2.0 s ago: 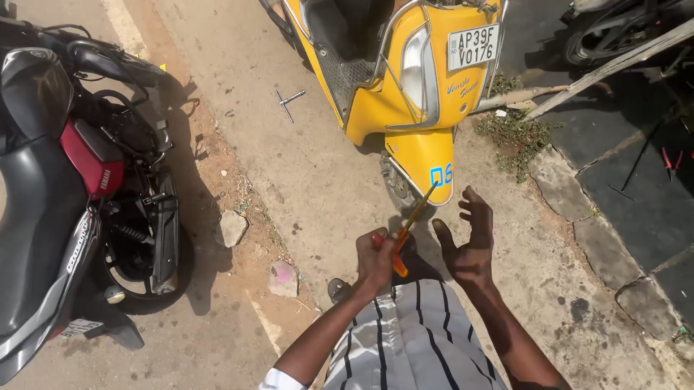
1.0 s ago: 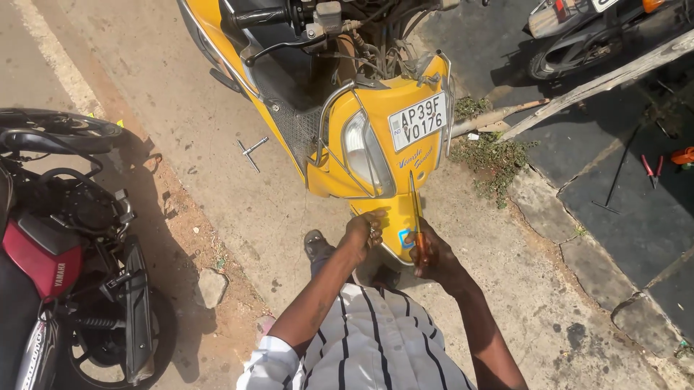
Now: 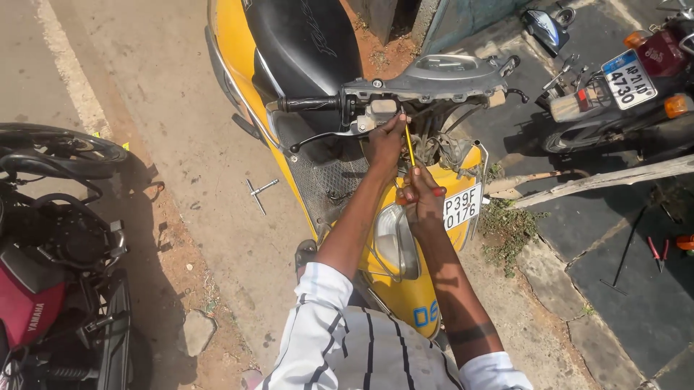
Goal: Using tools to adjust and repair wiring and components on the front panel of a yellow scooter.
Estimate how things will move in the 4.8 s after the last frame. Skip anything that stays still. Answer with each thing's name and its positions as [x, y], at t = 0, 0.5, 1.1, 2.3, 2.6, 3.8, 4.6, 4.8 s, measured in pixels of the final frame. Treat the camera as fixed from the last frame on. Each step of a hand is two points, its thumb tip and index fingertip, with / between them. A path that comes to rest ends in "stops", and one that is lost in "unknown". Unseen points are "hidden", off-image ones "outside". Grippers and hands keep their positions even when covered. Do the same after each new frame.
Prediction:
left hand: [404, 115]/[408, 113] [406, 120]/[407, 115] [414, 141]/[419, 157] [414, 137]/[418, 151] [412, 137]/[417, 152] [408, 132]/[412, 146] [416, 140]/[422, 150] [416, 140]/[424, 152]
right hand: [416, 170]/[411, 162] [428, 170]/[419, 171] [417, 194]/[439, 175] [420, 197]/[433, 188] [423, 199]/[434, 191] [425, 208]/[424, 207] [417, 208]/[429, 199] [418, 208]/[424, 199]

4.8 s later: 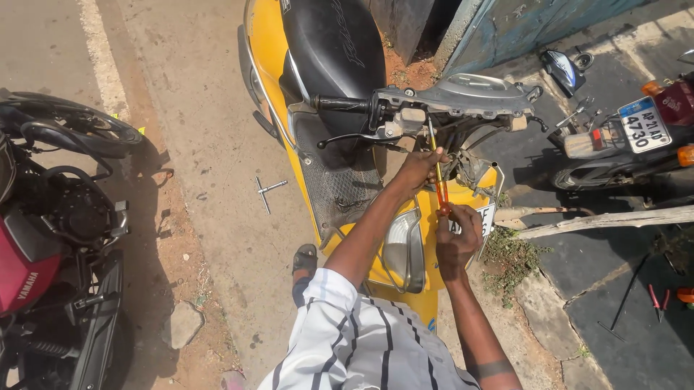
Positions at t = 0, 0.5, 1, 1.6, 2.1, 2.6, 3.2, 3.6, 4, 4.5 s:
T-handle screwdriver with orange handle and yellow shaft: [438, 171] [435, 172] [424, 167] [437, 163] [428, 163] [430, 163] [427, 156] [432, 159] [434, 157] [428, 159]
handful of small metal screws: hidden hidden [549, 272] [620, 327] outside hidden hidden hidden hidden hidden
left hand: [443, 149]/[448, 162] [437, 153]/[441, 161] [563, 263]/[574, 263] [628, 312]/[644, 330] outside [431, 152]/[429, 157] [432, 151]/[432, 161] stops
right hand: [440, 212]/[447, 204] [449, 205]/[437, 205] [430, 197]/[419, 199] [443, 196]/[436, 194] [431, 194]/[426, 191] [447, 198]/[441, 193] [444, 193]/[438, 196] [446, 193]/[432, 196] [441, 195]/[440, 193] [440, 194]/[435, 191]

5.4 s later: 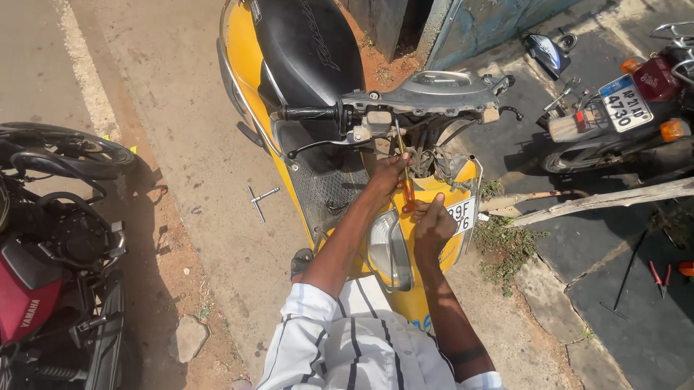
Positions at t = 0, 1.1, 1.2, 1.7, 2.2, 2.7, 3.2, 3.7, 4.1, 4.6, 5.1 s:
left hand: [408, 155]/[413, 165] [407, 148]/[412, 158] [405, 150]/[411, 160] [405, 147]/[412, 158] [404, 150]/[411, 159] [391, 132]/[380, 85] [400, 140]/[384, 104] [387, 139]/[380, 107] stops
right hand: [413, 198]/[424, 190] [418, 209]/[408, 212] [413, 214]/[418, 207] [415, 212]/[428, 201] [406, 209]/[429, 193] [405, 181]/[401, 179] [438, 176]/[451, 182] [407, 201]/[429, 178] [416, 198]/[430, 188] [418, 182]/[427, 168] [412, 181]/[412, 170]

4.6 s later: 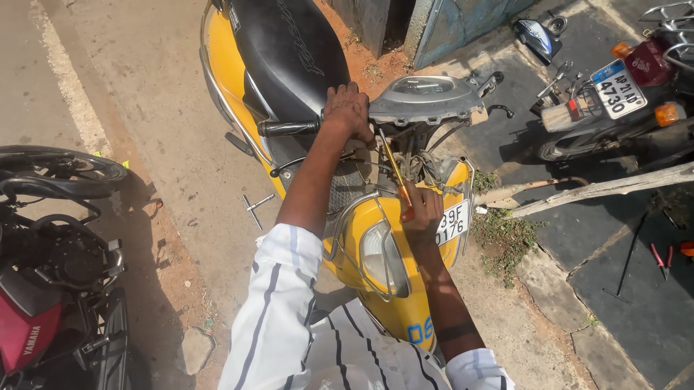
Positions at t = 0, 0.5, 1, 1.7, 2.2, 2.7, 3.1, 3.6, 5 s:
T-handle screwdriver with orange handle and yellow shaft: [399, 177] [393, 172] [403, 184] [442, 261] [464, 231] [456, 161] [450, 149] [443, 149] outside
left hand: [365, 142]/[358, 109] [368, 142]/[360, 108] [370, 132]/[372, 81] [401, 224]/[407, 216] [420, 249]/[427, 247] [352, 180]/[355, 182] [395, 176]/[395, 171] [384, 171]/[388, 169] [370, 176]/[367, 172]
right hand: [401, 190]/[410, 176] [395, 188]/[395, 176] [403, 207]/[396, 206] [442, 291]/[451, 270] [417, 265]/[422, 252] [415, 197]/[421, 188] [401, 176]/[406, 167] [399, 173]/[404, 164] outside

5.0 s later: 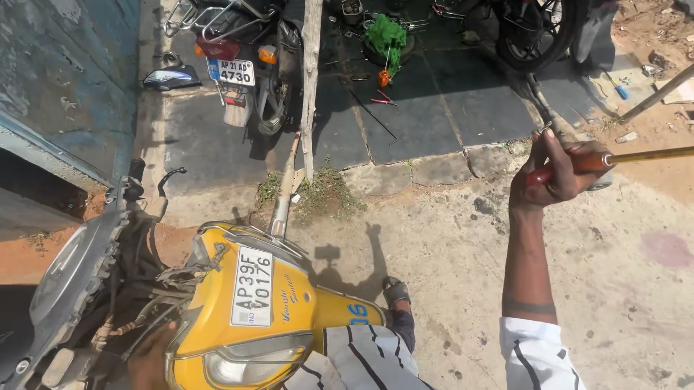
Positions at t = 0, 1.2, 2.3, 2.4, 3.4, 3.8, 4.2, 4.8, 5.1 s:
T-handle screwdriver with orange handle and yellow shaft: [613, 159] [196, 283] outside outside outside outside outside outside outside
left hand: [175, 328]/[171, 327] [215, 331]/[223, 323] outside outside outside outside outside outside outside
right hand: [536, 138]/[548, 136] [222, 336]/[213, 333] outside outside outside outside/[182, 376] [156, 372]/[157, 370] [171, 341]/[177, 330] [162, 316]/[175, 307]

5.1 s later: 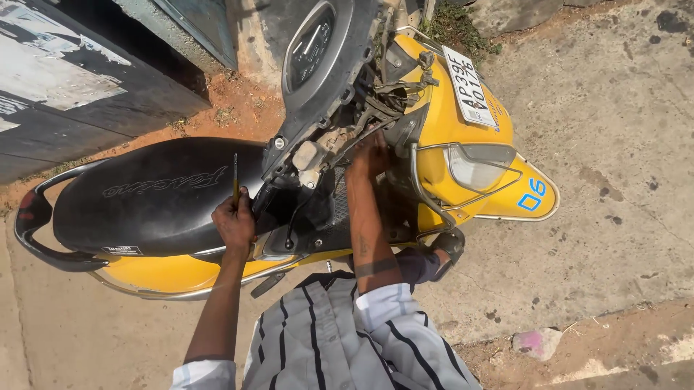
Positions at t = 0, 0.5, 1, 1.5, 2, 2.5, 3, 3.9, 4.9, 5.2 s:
T-handle screwdriver with orange handle and yellow shaft: [236, 195] [241, 190] [232, 179] [343, 174] [346, 141] [349, 138] [355, 143] [352, 144] [354, 143] [352, 149]
left hand: [244, 189]/[248, 209] [251, 188]/[254, 211] [246, 172]/[260, 189] [329, 149]/[340, 154] [337, 106]/[342, 122] [341, 103]/[348, 112] [352, 118]/[359, 119] [357, 118]/[363, 121] [353, 113]/[357, 114] [346, 120]/[353, 122]
right hand: [369, 133]/[376, 127] [371, 121]/[373, 114] [370, 128]/[377, 118] [364, 128]/[370, 117] [364, 111]/[366, 104] [379, 123]/[374, 106] [371, 107]/[374, 100] [370, 102]/[374, 97] [371, 114]/[378, 98] [379, 113]/[377, 102]

